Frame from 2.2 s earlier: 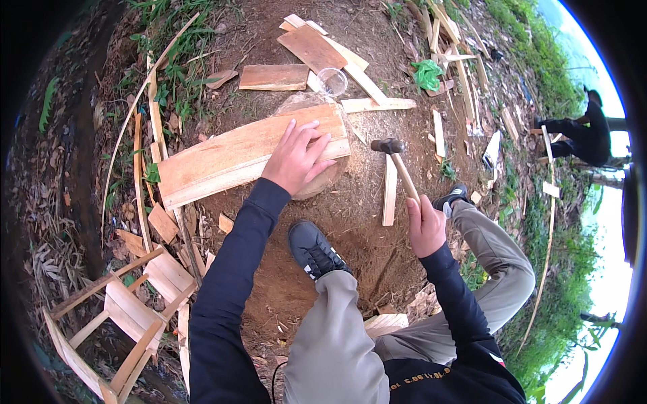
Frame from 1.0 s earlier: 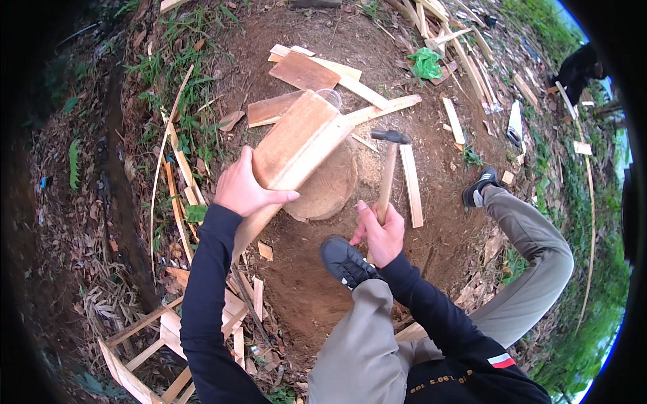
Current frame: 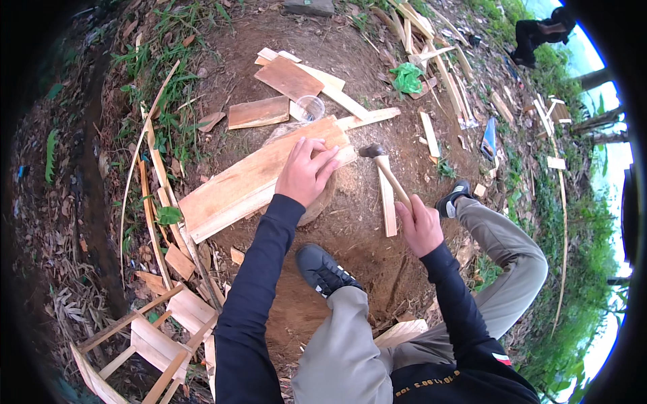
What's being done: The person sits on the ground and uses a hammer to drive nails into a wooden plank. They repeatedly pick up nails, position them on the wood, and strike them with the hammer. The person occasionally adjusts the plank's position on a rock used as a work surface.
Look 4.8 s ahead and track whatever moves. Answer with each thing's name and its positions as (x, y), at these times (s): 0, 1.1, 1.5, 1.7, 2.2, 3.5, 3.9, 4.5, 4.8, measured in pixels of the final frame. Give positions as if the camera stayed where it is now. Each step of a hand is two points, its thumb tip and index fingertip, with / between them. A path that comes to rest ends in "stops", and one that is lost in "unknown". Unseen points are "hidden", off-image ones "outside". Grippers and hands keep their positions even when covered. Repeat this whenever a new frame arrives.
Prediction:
hammer with wooden handle: (388, 175) (381, 190) (400, 186) (401, 200) (381, 165) (377, 167) (384, 157) (401, 158) (395, 176)
left hand: (335, 164)/(334, 150) (338, 153)/(332, 149) (337, 142)/(324, 147) (337, 137)/(324, 141) (337, 134)/(327, 140) (339, 132)/(330, 139) (337, 132)/(329, 139) (337, 134)/(326, 141) (332, 175)/(320, 158)
right hand: (399, 204)/(409, 212) (397, 215)/(406, 220) (405, 211)/(413, 205) (399, 217)/(410, 217) (395, 190)/(408, 196) (397, 186)/(407, 197) (398, 178)/(406, 190) (405, 182)/(405, 199) (402, 197)/(402, 212)

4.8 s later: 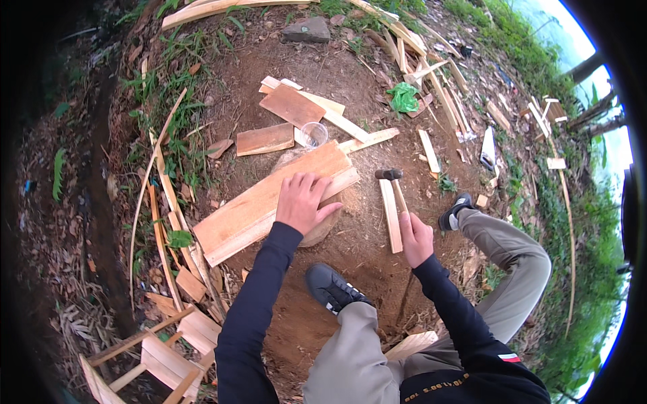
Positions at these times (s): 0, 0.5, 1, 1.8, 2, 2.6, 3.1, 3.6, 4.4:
hammer with wooden handle: (396, 192) (413, 193) (407, 195) (396, 192) (384, 199) (385, 195) (408, 175) (394, 186) (386, 187)
wide wooden plank with edge strip: (275, 201) (284, 185) (268, 177) (280, 193) stops
left hand: (337, 195)/(326, 179) (324, 180)/(318, 164) (280, 155)/(278, 142) (335, 197)/(327, 186) (339, 175)/(329, 177) (338, 166)/(332, 169) (337, 165)/(331, 167) (338, 161)/(331, 166) (335, 153)/(330, 161)
right hand: (404, 211)/(406, 226) (412, 217)/(406, 232) (408, 220)/(398, 235) (401, 216)/(396, 236) (396, 221)/(405, 228) (403, 210)/(412, 216) (410, 205)/(417, 215) (403, 210)/(412, 220) (401, 212)/(408, 215)

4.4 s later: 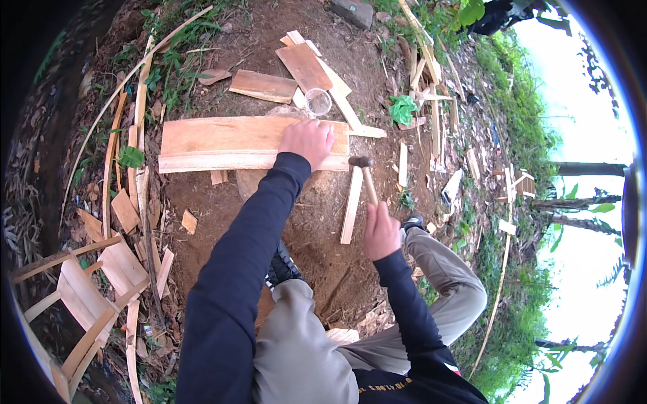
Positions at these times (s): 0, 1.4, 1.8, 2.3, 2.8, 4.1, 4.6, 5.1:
hammer with wooden handle: (367, 179) (377, 176) (389, 181) (360, 180) (398, 182) (384, 185) (368, 175) (358, 183)

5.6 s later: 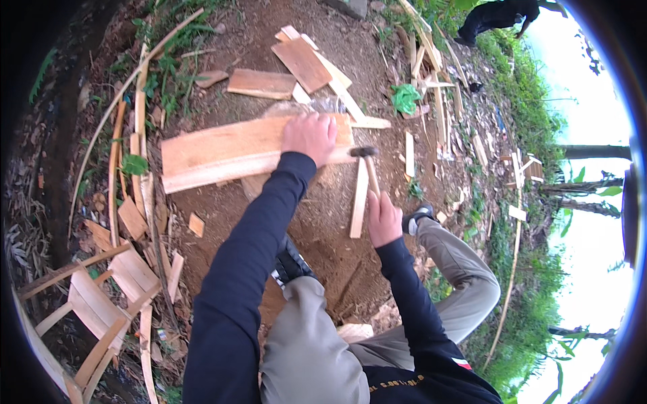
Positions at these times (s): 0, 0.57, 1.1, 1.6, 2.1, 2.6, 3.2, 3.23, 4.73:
hammer with wooden handle: (370, 170) (387, 166) (371, 136) (382, 139) (380, 168) (366, 171) (386, 157) (380, 159) (356, 163)
wide wooden plank with edge strip: (257, 148) (265, 146) (259, 147) (258, 154) (255, 163) (254, 164) (251, 166) stops
left hand: (333, 122)/(322, 128) (285, 183)/(280, 151) (229, 177)/(249, 154) (317, 177)/(317, 149) (314, 162)/(314, 139) (329, 149)/(317, 142) (327, 137)/(313, 133) stops
right hand: (372, 197)/(376, 205) (369, 178)/(363, 188) (347, 150)/(359, 165) (360, 153)/(366, 169) (370, 187)/(364, 203) (361, 194)/(369, 199) (368, 179)/(375, 185) (362, 178)/(371, 185) (361, 194)/(372, 201)

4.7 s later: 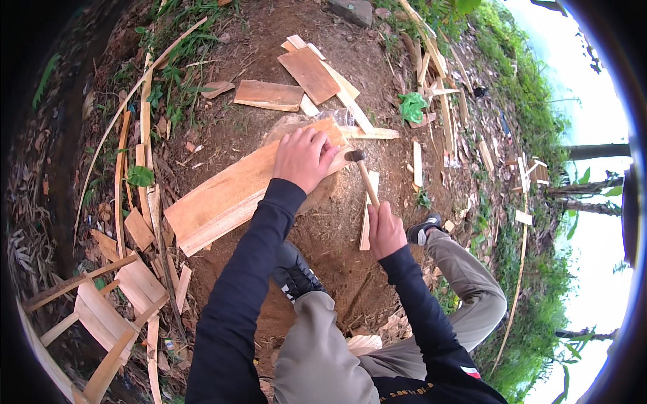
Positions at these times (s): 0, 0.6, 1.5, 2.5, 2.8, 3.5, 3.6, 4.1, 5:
hammer with wooden handle: (365, 177) (393, 176) (392, 201) (398, 187) (397, 185) (393, 193) (399, 192) (379, 173) (399, 178)
wide wooden plank with edge strip: (257, 185) (259, 184) (261, 177) (278, 185) (275, 185) (268, 186) (276, 185) stops
left hand: (335, 148)/(322, 150) (335, 148)/(322, 149) (254, 178)/(231, 164) (337, 188)/(322, 148) unknown
right hand: (370, 208)/(381, 215) (374, 207)/(383, 213) (381, 222)/(379, 232) (390, 205)/(380, 222) (392, 199)/(377, 214) (391, 209)/(382, 227) (392, 210)/(382, 227) (381, 186)/(367, 203) (393, 185)/(382, 200)

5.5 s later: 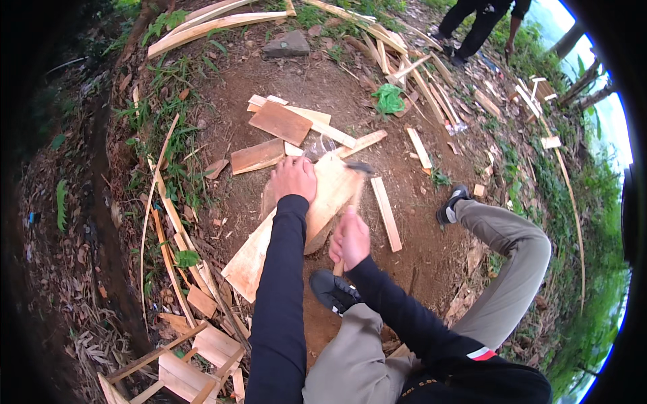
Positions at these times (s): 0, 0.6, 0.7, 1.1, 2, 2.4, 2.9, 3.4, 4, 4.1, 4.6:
hammer with wooden handle: (355, 197) (362, 190) (351, 185) (382, 184) (377, 184) (337, 182) (365, 180) (357, 168) (384, 172) (385, 184) (409, 203)
wide wooden plank with edge strip: (292, 222) (294, 223) (295, 222) (295, 221) (298, 221) (298, 219) (297, 216) (303, 215) (302, 216) (295, 223) (307, 226)
left hand: (309, 161)/(306, 161) (308, 161)/(306, 161) (308, 161)/(305, 161) (307, 160)/(305, 161) (307, 159)/(303, 159) (303, 158)/(299, 160) (309, 155)/(307, 158) (307, 155)/(305, 156) (304, 153)/(300, 153) (301, 155)/(294, 151) (289, 300)/(279, 302)
right hand: (356, 205)/(346, 222) (358, 194)/(346, 212) (355, 194)/(345, 212) (363, 190)/(352, 205) (358, 191)/(345, 205) (347, 191)/(337, 208) (353, 189)/(342, 204) (344, 182)/(335, 197) (367, 183)/(363, 197) (375, 191)/(375, 204) (411, 221)/(418, 226)

